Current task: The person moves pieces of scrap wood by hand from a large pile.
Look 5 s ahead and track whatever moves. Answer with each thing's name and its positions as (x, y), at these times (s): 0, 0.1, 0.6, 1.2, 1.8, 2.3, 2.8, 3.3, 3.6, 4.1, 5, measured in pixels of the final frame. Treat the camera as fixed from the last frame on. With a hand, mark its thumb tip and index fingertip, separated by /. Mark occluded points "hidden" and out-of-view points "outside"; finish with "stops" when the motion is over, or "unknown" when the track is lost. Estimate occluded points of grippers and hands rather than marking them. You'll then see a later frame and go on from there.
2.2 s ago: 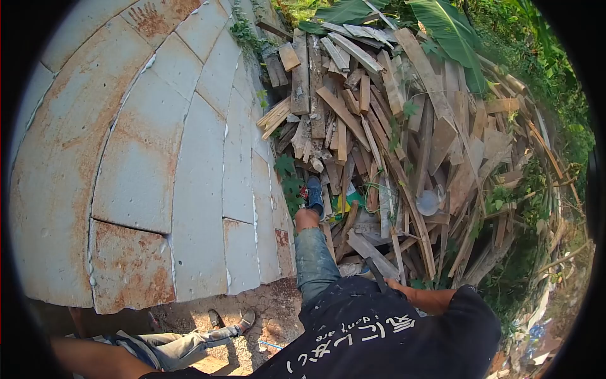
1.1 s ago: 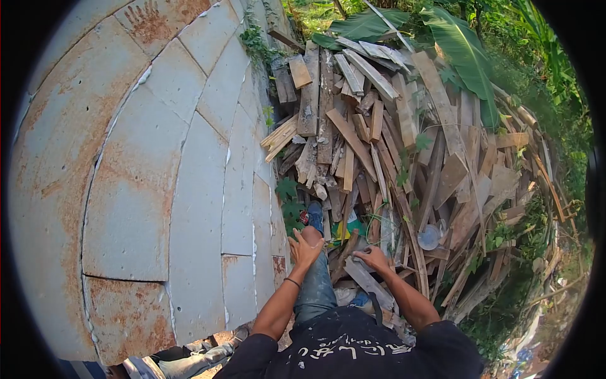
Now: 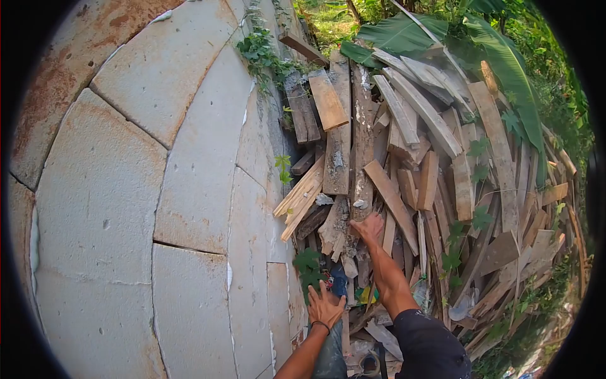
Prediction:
long rough brown plank: (362, 142) (362, 144) (389, 179) (442, 316) (434, 359) (510, 342) hidden hidden hidden hidden hidden
left hand: (344, 298)/(319, 280) (344, 303)/(318, 285) (348, 307)/(323, 291) (377, 320)/(368, 304) (427, 356)/(439, 347) outside unknown
right hand: (353, 222)/(374, 213) (356, 223)/(377, 216) (411, 270)/(401, 260) outside/(454, 376) outside outside unknown

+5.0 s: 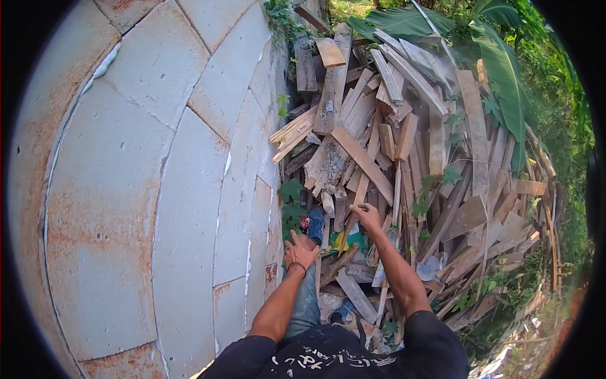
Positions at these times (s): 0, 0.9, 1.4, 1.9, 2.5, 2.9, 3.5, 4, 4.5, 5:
cement-stained plank: (333, 83) (333, 75) (374, 120) (387, 237) (410, 302) (427, 306) hidden hidden hidden hidden
short reddish-brown plank: (365, 161) (365, 161) (365, 161) (365, 161) (365, 161) (365, 161) (365, 161) (365, 161) (365, 161) (350, 207)
left hand: (318, 250)/(290, 231) (307, 210)/(285, 198) (316, 238)/(292, 222) (355, 251)/(337, 235) (417, 302)/(414, 298) (426, 343)/(421, 333) (559, 279)/(554, 210) (335, 256)/(319, 239) (315, 239)/(297, 220) (312, 237)/(296, 219)
right hand: (351, 207)/(357, 206) (317, 106)/(346, 93) (399, 154)/(395, 157) (422, 299)/(420, 281) outside/(434, 356) outside unknown

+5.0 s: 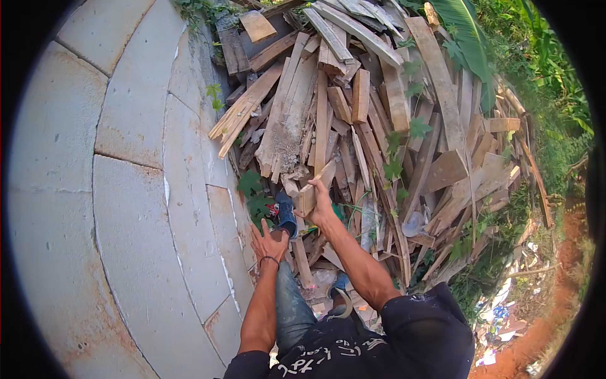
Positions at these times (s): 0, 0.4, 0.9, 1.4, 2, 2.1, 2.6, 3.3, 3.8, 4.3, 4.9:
short reddish-brown plank: (315, 188) (383, 285) (554, 178) hidden hidden hidden hidden hidden hidden hidden hidden
gray batten and wide board bunch: (329, 39) (329, 39) (329, 39) (329, 39) (327, 36) (328, 36) (343, 90) (429, 310) (529, 270) hidden hidden
left hand: (284, 233)/(261, 218) (302, 243)/(280, 228) (309, 250)/(288, 233) (300, 234)/(278, 218) (275, 199)/(255, 189) (275, 199)/(256, 189) (288, 215)/(269, 202) (311, 245)/(294, 232) (323, 253)/(305, 240) (305, 255)/(288, 245) (306, 247)/(286, 238)
right hand: (311, 180)/(303, 190) (389, 312)/(383, 307) (566, 233)/(545, 204) (359, 101)/(366, 108) (341, 50)/(339, 62) (339, 52)/(336, 61) (366, 123)/(361, 129) (439, 332)/(452, 329) (414, 361)/(423, 353) unknown

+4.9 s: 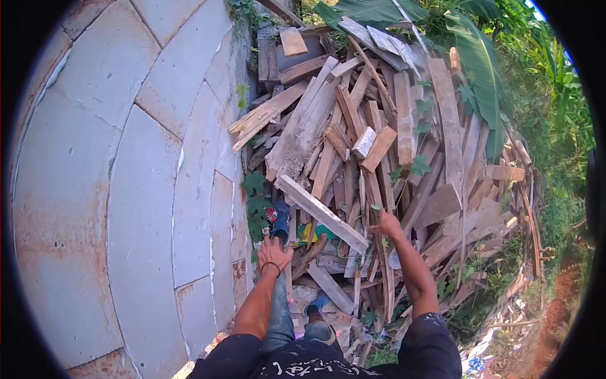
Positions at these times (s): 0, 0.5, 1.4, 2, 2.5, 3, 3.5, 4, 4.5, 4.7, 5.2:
pale gray square beam: (322, 213) (319, 212) (462, 232) hidden hidden hidden hidden hidden hidden hidden hidden
long thin wooden strip: (335, 133) (335, 133) (335, 133) (335, 133) (335, 124) (372, 160) (400, 253) (385, 287) (509, 281) (576, 249) (560, 149)
left hand: (291, 249)/(275, 237) (282, 248)/(266, 237) (299, 254)/(286, 241) (289, 242)/(274, 231) (283, 239)/(267, 227) (286, 248)/(271, 238) (345, 254)/(340, 244) (384, 297)/(386, 286) (468, 346)/(480, 315) (519, 309)/(521, 258) (307, 260)/(293, 238)
right hand: (369, 231)/(381, 213) (339, 238)/(346, 221) (458, 272)/(459, 261) (356, 156)/(365, 160) (314, 183)/(324, 187) (366, 247)/(367, 247) (364, 377)/(364, 373) outside (351, 366)/(363, 361) (508, 326)/(516, 325) (462, 247)/(470, 242)

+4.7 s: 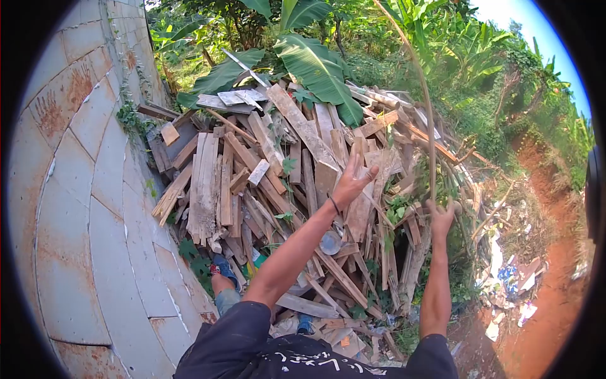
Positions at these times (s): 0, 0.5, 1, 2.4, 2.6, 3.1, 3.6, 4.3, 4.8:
long thin wooden strip: (427, 99) (356, 66) hidden hidden hidden hidden hidden hidden hidden
long grooved brown beam: (327, 261) (327, 261) (317, 254) (290, 241) (315, 242) (347, 256) (382, 207) (403, 82) hidden
left hand: (378, 170)/(354, 148) (237, 270)/(221, 261) (223, 271)/(205, 263) (325, 259)/(327, 255) (349, 259)/(353, 260) (405, 206)/(402, 212) (440, 181)/(431, 181) (243, 261)/(229, 256) (229, 282)/(209, 271)
right hand: (428, 201)/(445, 196) (337, 188)/(346, 182) (292, 242)/(300, 231) (322, 294)/(333, 268) (364, 308)/(384, 289) outside (378, 375)/(369, 370) (388, 185)/(385, 179) (311, 247)/(325, 241)

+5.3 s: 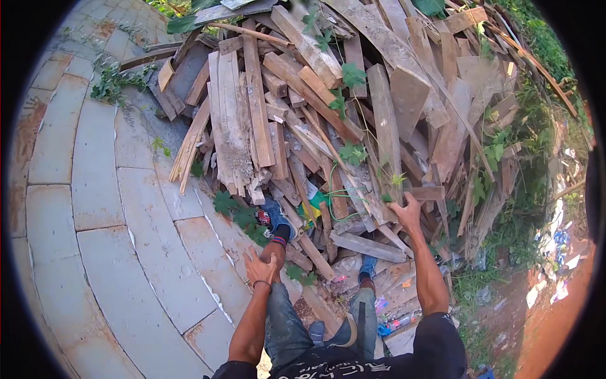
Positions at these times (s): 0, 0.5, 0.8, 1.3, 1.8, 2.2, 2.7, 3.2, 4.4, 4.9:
dark gray-brown beam: (386, 131) (414, 341) (425, 314) hidden hidden hidden hidden hidden hidden hidden
pair of tan and splintered planks: (256, 104) (256, 104) (256, 104) (256, 104) (256, 104) (255, 102) (256, 105) (288, 110) (485, 329) hidden
left hand: (272, 256)/(248, 246) (285, 248)/(265, 243) (285, 253)/(270, 251) (270, 254)/(257, 253) (250, 244)/(238, 244) (246, 246)/(234, 246) (254, 248)/(241, 249) (262, 251)/(251, 252) (290, 240)/(274, 238) (264, 243)/(252, 242)
right hand: (392, 204)/(399, 198) (419, 350)/(417, 347) (441, 304)/(434, 305) unknown

